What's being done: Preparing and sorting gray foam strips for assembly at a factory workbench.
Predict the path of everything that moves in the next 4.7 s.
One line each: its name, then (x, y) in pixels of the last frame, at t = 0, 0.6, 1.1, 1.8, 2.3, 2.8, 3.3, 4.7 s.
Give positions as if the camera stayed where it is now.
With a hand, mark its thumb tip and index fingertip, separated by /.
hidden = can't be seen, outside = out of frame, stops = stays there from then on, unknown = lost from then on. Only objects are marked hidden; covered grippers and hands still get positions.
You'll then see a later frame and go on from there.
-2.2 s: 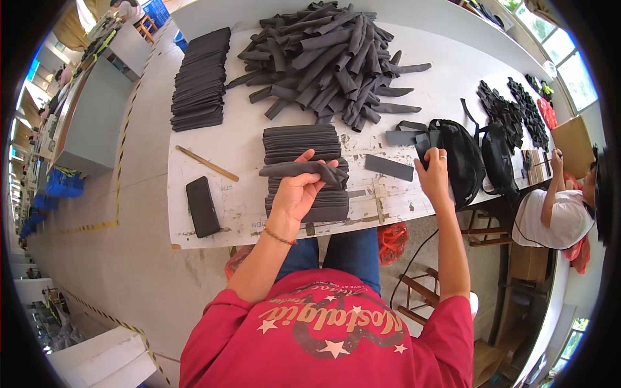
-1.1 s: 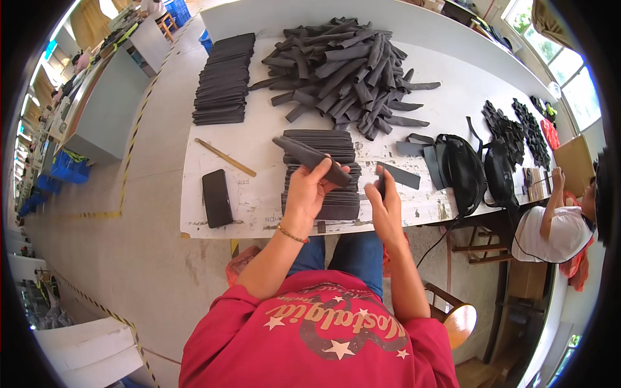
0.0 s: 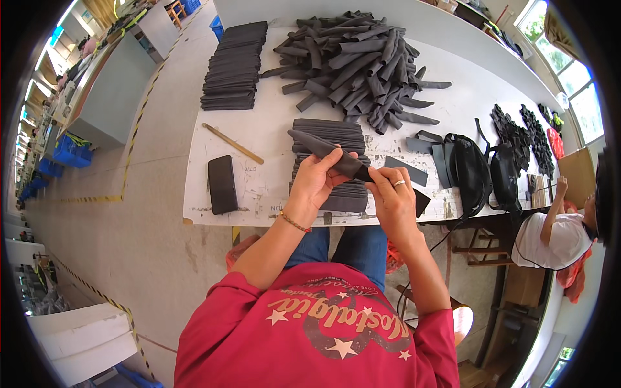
gray fabric sleeve: (328, 153) (327, 150) (318, 151) (317, 158) (308, 158) (307, 157) (305, 156) (329, 206)
flat gray foam strip: (393, 189) (394, 186) (360, 182) hidden hidden hidden hidden hidden
left hand: (338, 148)/(340, 146) (344, 150)/(345, 146) (342, 147)/(355, 150) (328, 149)/(343, 150) (314, 144)/(331, 141) (324, 155)/(341, 150) (317, 149)/(338, 143) (299, 197)/(296, 193)
right hand: (372, 186)/(373, 169) (373, 186)/(372, 166) (357, 195)/(363, 178) (359, 200)/(362, 190) (351, 198)/(355, 193) (350, 192)/(353, 188) (341, 188)/(349, 184) (360, 204)/(365, 205)

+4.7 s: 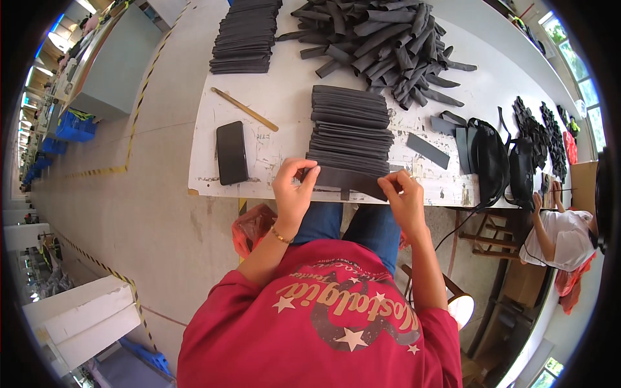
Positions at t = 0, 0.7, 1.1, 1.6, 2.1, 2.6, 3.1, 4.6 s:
gray fabric sleeve: (349, 181) (359, 186) (361, 185) (361, 186) hidden hidden hidden hidden
short stack of flat gray strips: (350, 134) (344, 134) (343, 132) (341, 139) (337, 143) (336, 152) (334, 158) (339, 170)
left hand: (317, 170)/(314, 166) (347, 178)/(351, 170) (348, 177)/(351, 168) (349, 176)/(352, 168) (349, 175)/(351, 159) (350, 179)/(350, 163) (350, 182)/(347, 178) (342, 201)/(347, 154)
right hand: (382, 182)/(386, 184) (356, 119)/(354, 88) (356, 117)/(350, 96) (358, 130)/(350, 112) (356, 136)/(352, 117) (349, 142)/(348, 128) (352, 155)/(357, 135) (349, 201)/(356, 152)

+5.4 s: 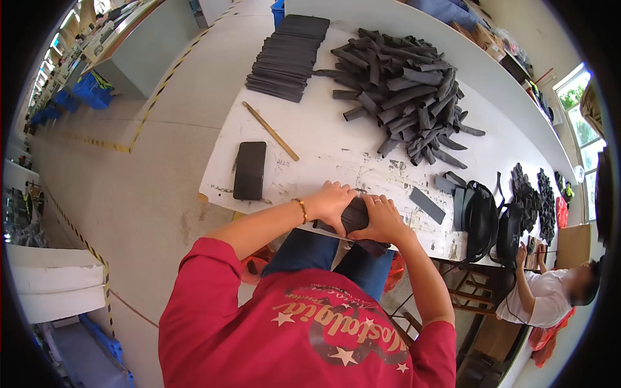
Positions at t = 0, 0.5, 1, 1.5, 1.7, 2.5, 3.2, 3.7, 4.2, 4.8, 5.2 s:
short stack of flat gray strips: (355, 214) (357, 212) (367, 198) (368, 200) (371, 200) (366, 198) (362, 198) (363, 194) (366, 190) (348, 166) (333, 143)
left hand: (340, 235)/(349, 199) (341, 226)/(353, 192) (350, 212)/(371, 168) (344, 214)/(368, 169) (346, 215)/(379, 175) (341, 215)/(374, 175) (348, 204)/(368, 175) (354, 201)/(372, 157) (359, 196)/(370, 167) (276, 87)/(272, 96) (266, 79)/(274, 85)
right hand: (354, 238)/(365, 197) (355, 236)/(365, 197) (362, 208)/(381, 168) (401, 153)/(397, 142) (438, 200)/(426, 180) (380, 170)/(389, 154) (373, 181)/(383, 169) (372, 181)/(379, 171) (363, 208)/(382, 178) (357, 190)/(372, 154) (342, 164)/(353, 131)

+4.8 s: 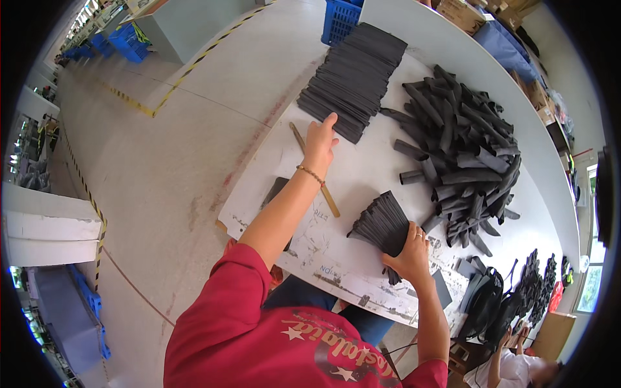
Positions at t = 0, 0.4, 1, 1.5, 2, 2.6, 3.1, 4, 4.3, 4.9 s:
short stack of flat gray strips: (385, 228) (379, 200) (323, 121) (319, 125) (328, 111) (342, 98) (344, 99) (331, 127) stops
heap of gray fabric sleeves: (464, 155) (464, 155) (464, 155) (464, 155) (464, 155) (464, 155) (464, 155) (464, 155) (461, 160) (458, 171)
flat gray foam strip: hidden hidden hidden hidden hidden hidden hidden hidden (482, 292) (475, 281)
left hand: (334, 113)/(324, 118) (323, 97)/(330, 105) (329, 75)/(325, 97) (334, 82)/(320, 101) (334, 85)/(319, 65) (324, 112)/(337, 71) (325, 115)/(338, 72) (380, 188)/(418, 156) (434, 222)/(462, 196) (442, 233)/(444, 228)
right hand: (387, 257)/(413, 223) (382, 229)/(404, 194) (334, 144)/(344, 108) (326, 151)/(345, 115) (336, 131)/(354, 94) (340, 117)/(346, 78) (339, 126)/(344, 87) (483, 229)/(496, 222) (449, 207)/(461, 202) (463, 286)/(468, 287)

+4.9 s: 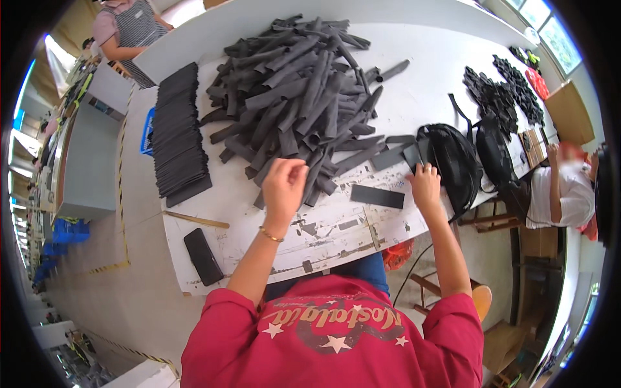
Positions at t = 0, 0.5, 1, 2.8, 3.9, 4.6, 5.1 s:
gray fabric sleeve: hidden (319, 192) (332, 217) (264, 209) (281, 214) (286, 222) (273, 224)
flat gray foam strip: (414, 159) (423, 168) (369, 199) (327, 235) (351, 255) (341, 259) hidden
left hand: (305, 168)/(302, 164) (318, 190)/(311, 187) (334, 222)/(323, 218) (270, 202)/(274, 200) (286, 208)/(291, 205) (304, 216)/(303, 210) (292, 220)/(311, 218)
right hand: (415, 172)/(420, 168) (420, 176)/(422, 171) (345, 191)/(349, 182) (324, 230)/(335, 199) (332, 239)/(326, 230) (324, 238)/(315, 228) (312, 245)/(312, 236)

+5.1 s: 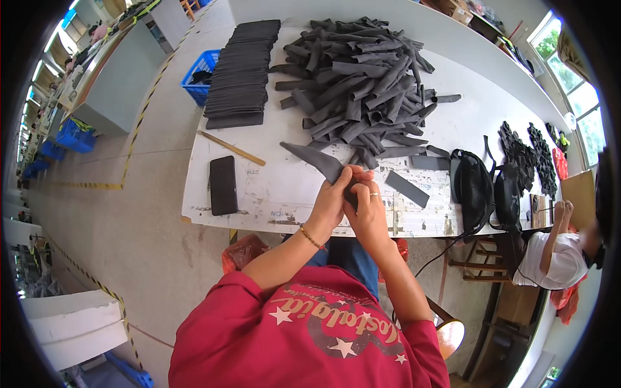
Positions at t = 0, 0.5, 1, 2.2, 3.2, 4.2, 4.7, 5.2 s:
gray fabric sleeve: (323, 165) (327, 172) (320, 172) (327, 185) (324, 174) (353, 210) stops
gray fabric sleeve: hidden hidden hidden hidden hidden (352, 156) (350, 166) (326, 150)
flat gray foam strip: (408, 189) (408, 189) (408, 189) (408, 189) (408, 189) (406, 187) (412, 193) (396, 202)
left hand: (344, 166)/(360, 172) (347, 172)/(362, 172) (330, 166)/(347, 164) (314, 148)/(318, 155) (294, 151)/(311, 146) (352, 148)/(352, 149) (347, 165)/(348, 166) (327, 160)/(338, 156)
right hand: (348, 200)/(355, 188) (362, 212)/(366, 206) (355, 204)/(359, 201) (352, 221)/(355, 219) (353, 189)/(357, 193) (406, 194)/(414, 186) (410, 201)/(411, 194) (388, 212)/(402, 203)

